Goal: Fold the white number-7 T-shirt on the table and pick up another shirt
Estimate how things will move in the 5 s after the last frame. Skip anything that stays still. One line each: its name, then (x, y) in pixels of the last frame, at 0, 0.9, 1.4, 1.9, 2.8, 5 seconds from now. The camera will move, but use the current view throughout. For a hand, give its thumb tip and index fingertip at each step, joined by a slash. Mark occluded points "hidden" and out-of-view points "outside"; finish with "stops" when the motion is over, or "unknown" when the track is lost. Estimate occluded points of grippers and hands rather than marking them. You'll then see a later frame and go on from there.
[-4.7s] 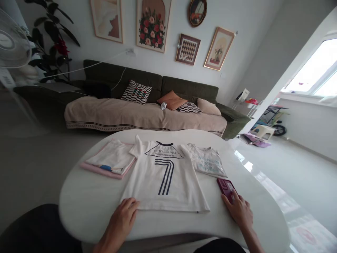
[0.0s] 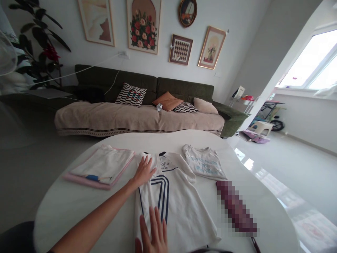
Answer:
white number-7 T-shirt with navy trim: (168, 198) (166, 198) (160, 199) (159, 201) (155, 198) (154, 188)

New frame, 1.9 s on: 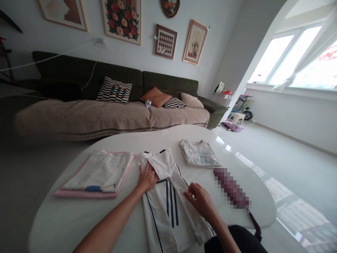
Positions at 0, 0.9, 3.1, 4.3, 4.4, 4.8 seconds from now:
white number-7 T-shirt with navy trim: (170, 198) (165, 195) (162, 187) (165, 198) stops
left hand: (158, 175)/(159, 168) (154, 161)/(154, 163) (173, 158)/(169, 152) outside/(171, 227) outside/(172, 227) unknown
right hand: (183, 194)/(185, 195) (177, 214)/(176, 196) (175, 207)/(177, 190) (200, 243)/(179, 224) (203, 243)/(181, 222) unknown

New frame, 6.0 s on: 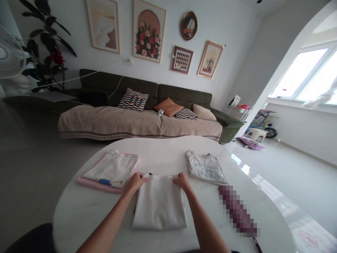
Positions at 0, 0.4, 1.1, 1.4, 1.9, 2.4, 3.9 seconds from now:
white number-7 T-shirt with navy trim: (160, 201) (169, 166) (162, 198) (162, 202) (173, 209) (173, 217) (208, 167)
left hand: (147, 179)/(145, 177) (146, 176)/(147, 168) (147, 194)/(151, 187) (159, 235)/(164, 228) (167, 203)/(167, 188) (151, 217)/(152, 205) (162, 169)/(162, 164)
right hand: (174, 175)/(176, 176) (192, 172)/(190, 164) (144, 225)/(140, 217) (177, 217)/(173, 222) (182, 207)/(187, 195) (194, 225)/(197, 218) (206, 177)/(203, 170)

